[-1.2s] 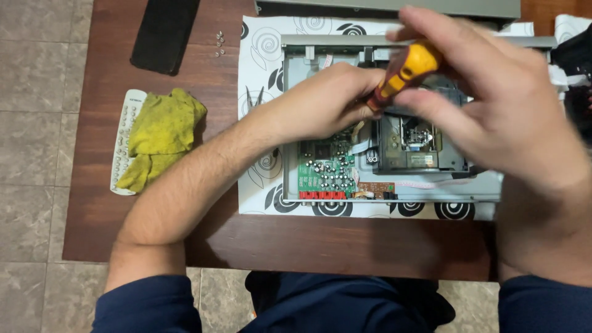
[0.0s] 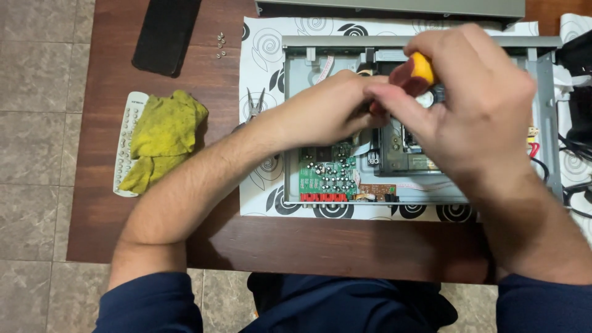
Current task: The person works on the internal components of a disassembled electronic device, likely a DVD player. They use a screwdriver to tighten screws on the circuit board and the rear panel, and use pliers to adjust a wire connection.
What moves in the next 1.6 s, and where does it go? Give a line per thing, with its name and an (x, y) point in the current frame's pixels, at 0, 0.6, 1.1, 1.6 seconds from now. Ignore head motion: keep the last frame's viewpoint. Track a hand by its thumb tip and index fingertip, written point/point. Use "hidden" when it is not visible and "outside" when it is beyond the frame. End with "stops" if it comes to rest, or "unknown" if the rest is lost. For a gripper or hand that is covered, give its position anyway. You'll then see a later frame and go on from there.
left hand: (380, 124)/(386, 115) (381, 125)/(384, 121) (382, 125)/(381, 123) (379, 125)/(375, 124)
right hand: (369, 82)/(406, 50) (393, 91)/(415, 53) (396, 102)/(397, 47) (397, 99)/(394, 57)

